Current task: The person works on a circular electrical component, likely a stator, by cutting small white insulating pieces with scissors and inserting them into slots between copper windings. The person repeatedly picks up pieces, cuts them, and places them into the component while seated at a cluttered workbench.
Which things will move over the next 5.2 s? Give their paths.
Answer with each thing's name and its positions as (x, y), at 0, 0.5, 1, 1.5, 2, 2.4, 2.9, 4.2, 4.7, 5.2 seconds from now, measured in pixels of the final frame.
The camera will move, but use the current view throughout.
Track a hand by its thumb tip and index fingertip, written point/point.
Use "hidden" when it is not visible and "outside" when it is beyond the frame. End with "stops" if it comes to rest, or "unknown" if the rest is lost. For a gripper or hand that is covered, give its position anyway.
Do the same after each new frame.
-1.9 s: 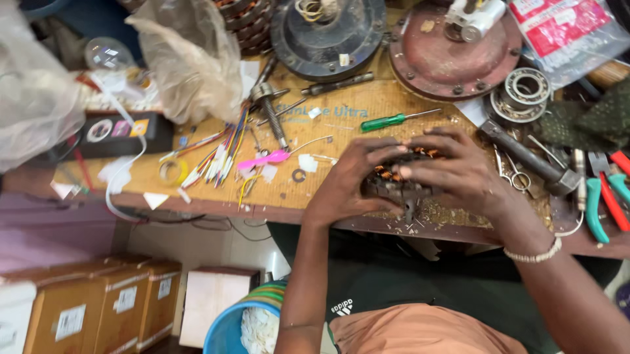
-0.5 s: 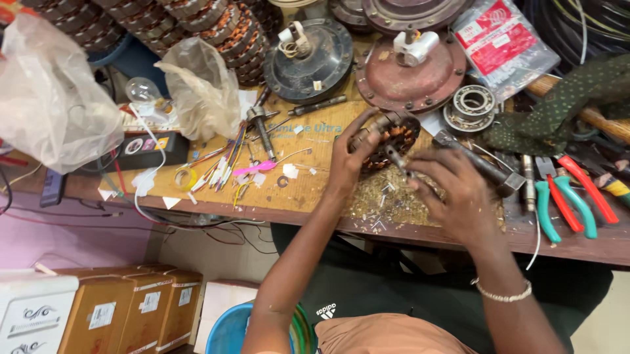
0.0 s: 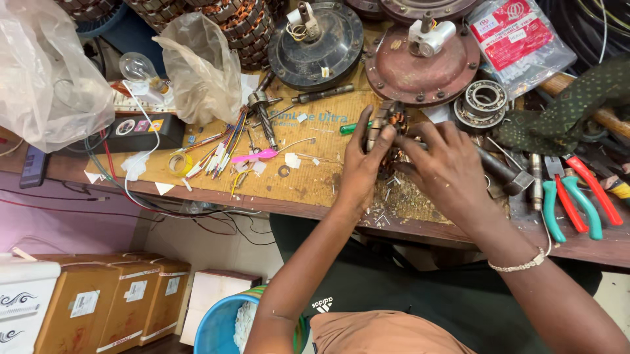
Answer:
round stator with copper windings and shaft: (388, 138) (393, 139) (379, 151) (358, 145) (373, 157) (368, 155) (415, 160) hidden (396, 166) (396, 166)
left hand: (389, 130)/(373, 107) (393, 144)/(384, 117) (382, 169)/(371, 141) (361, 166)/(343, 145) (363, 173)/(348, 157) (372, 158)/(352, 146) (419, 172)/(419, 159) (438, 161)/(433, 142) (150, 164)/(139, 141) (134, 149)/(129, 138)
right hand: (403, 168)/(403, 139) (418, 124)/(425, 128) (410, 169)/(411, 165) (384, 183)/(386, 175) (383, 219)/(394, 222) (386, 210)/(396, 171) (413, 182)/(427, 149) unknown

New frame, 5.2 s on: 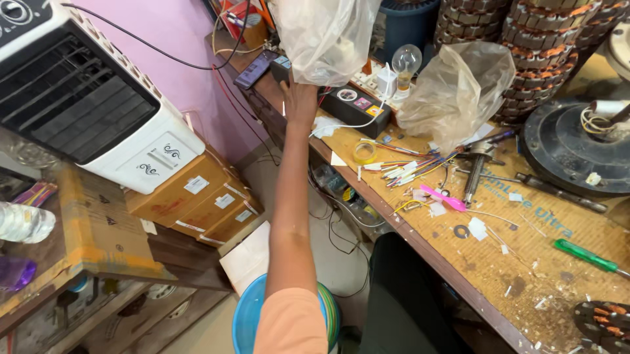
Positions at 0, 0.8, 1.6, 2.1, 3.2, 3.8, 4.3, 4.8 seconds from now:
round stator with copper windings and shaft: (604, 323) (604, 323) (625, 341) outside outside outside outside outside
left hand: (316, 82)/(318, 69) outside/(573, 345) (587, 351)/outside (583, 336)/outside outside (586, 339)/(623, 333) outside outside

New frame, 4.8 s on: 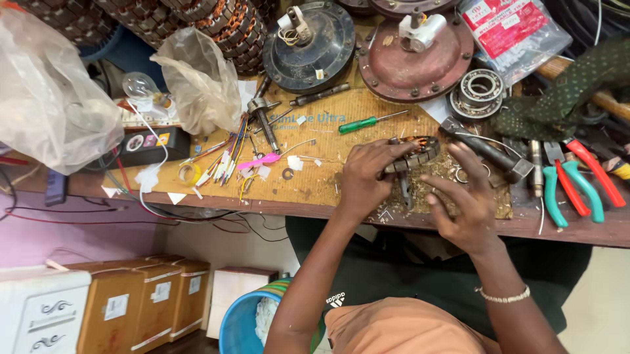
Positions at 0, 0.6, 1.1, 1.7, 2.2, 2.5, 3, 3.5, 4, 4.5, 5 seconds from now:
round stator with copper windings and shaft: (409, 155) (413, 155) (402, 156) (396, 164) (400, 159) (380, 163) (400, 154) stops
dark steel shaft with thick collar: (485, 149) (485, 149) (485, 149) (485, 149) (485, 149) (485, 149) (485, 149) (485, 149) (485, 149) (504, 183) (565, 99)
small white insulating paper piece: hidden hidden hidden hidden hidden hidden hidden hidden (289, 211) (383, 244) (416, 271)
left hand: (393, 170)/(412, 137) (392, 171)/(412, 144) (389, 169)/(405, 146) (392, 181)/(396, 144) (387, 179)/(395, 148) (370, 182)/(360, 148) (302, 184)/(289, 167) (296, 204)/(277, 181) (281, 217)/(287, 211) (379, 249)/(373, 242) (413, 276)/(414, 269)
right hand: (431, 193)/(427, 179) (434, 186)/(422, 165) (435, 181)/(418, 170) (435, 176)/(417, 170) (432, 181)/(417, 170) (442, 194)/(426, 172) (485, 184)/(497, 169) (495, 179)/(503, 171) (484, 182)/(491, 171) (498, 214)/(514, 179) (548, 115)/(585, 120)

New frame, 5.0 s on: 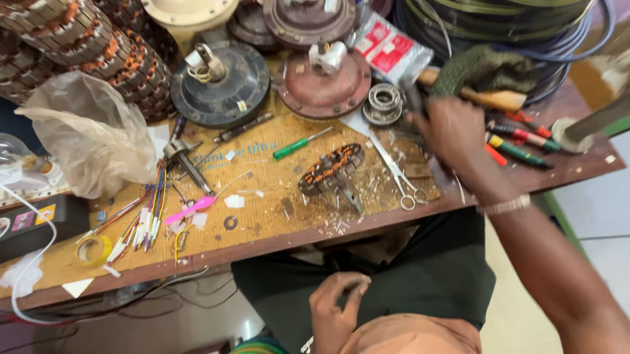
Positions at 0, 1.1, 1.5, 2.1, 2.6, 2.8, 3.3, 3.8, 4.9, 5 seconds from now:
steel scissors: (396, 172) (394, 214) (398, 259) (400, 258) (404, 217) (388, 166) (410, 175) (419, 198) (391, 253) (391, 252)
dark steel shaft with thick collar: (417, 106) (398, 121) stops
small white insulating paper piece: (365, 281) (380, 242) (378, 224) (377, 221) (379, 230) (382, 233) (367, 227) (359, 227) (369, 229) (369, 229)
left hand: (365, 287)/(363, 280) (371, 244)/(372, 237) (372, 223)/(373, 221) (372, 216)/(374, 217) (373, 233)/(373, 224) (375, 234)/(377, 229) (365, 229)/(363, 228) (359, 228)/(354, 217) (364, 226)/(364, 221) (364, 226)/(364, 223)
right hand: (410, 120)/(433, 119) (423, 254)/(419, 212) (412, 314)/(387, 281) (411, 304)/(393, 281) (425, 247)/(430, 216) (417, 205)/(428, 188) (417, 200)/(415, 185) (412, 246)/(405, 219) (415, 309)/(384, 270) (415, 309)/(384, 271)

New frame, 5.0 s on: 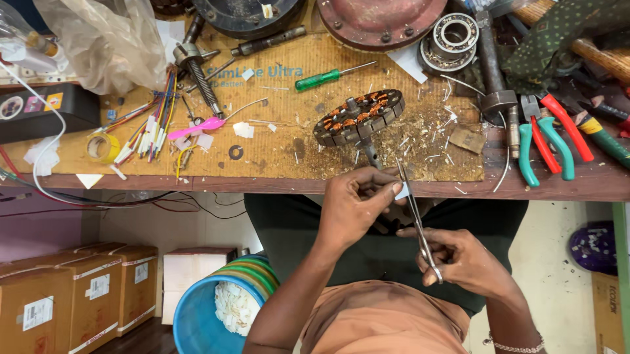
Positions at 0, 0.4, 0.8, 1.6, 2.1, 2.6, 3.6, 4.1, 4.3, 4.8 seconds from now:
steel scissors: (417, 220) (428, 222) (463, 136) (456, 135) stops
small white insulating paper piece: (402, 191) (397, 182) (395, 181) (390, 193) (380, 193) (389, 174) (385, 196) (371, 204) (370, 202) (376, 195)
left hand: (397, 187)/(398, 182) (390, 178)/(392, 172) (390, 185)/(386, 173) (384, 195)/(385, 191) (372, 193)/(374, 188) (382, 185)/(380, 173) (375, 200)/(377, 195) (361, 209)/(362, 203) (361, 207)/(360, 199) (364, 203)/(361, 194)
right hand: (421, 284)/(402, 235) (428, 268)/(420, 241) (489, 183)/(508, 159) (400, 200)/(397, 187) (391, 196)/(390, 185) (397, 176)/(399, 171) (391, 205)/(394, 196) (377, 211)/(380, 201) (380, 207)/(383, 191) (379, 199)/(384, 185)

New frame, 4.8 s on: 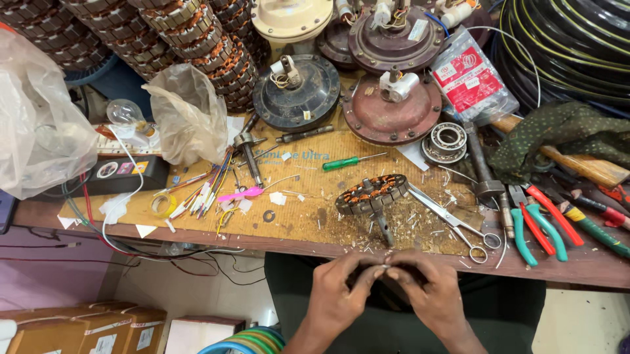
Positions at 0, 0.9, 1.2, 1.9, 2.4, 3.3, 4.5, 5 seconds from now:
round stator with copper windings and shaft: (372, 195) (372, 195) (372, 195) (385, 195) (383, 192) (383, 192) (384, 199) (387, 197)
small white insulating paper piece: (386, 265) (401, 296) (412, 279) (388, 216) (384, 209) (391, 198) (389, 204) (390, 205)
left hand: (376, 270)/(373, 261) (394, 300)/(396, 290) (395, 282)/(392, 250) (379, 204)/(380, 178) (380, 202)/(383, 174) (380, 203)/(384, 179) (381, 213)/(386, 191) (378, 213)/(388, 186)
right hand: (389, 270)/(394, 258) (404, 295)/(402, 300) (421, 276)/(421, 271) (396, 216)/(396, 212) (392, 211)/(392, 206) (406, 199)/(403, 194) (402, 208)/(400, 197) (403, 211)/(399, 202)

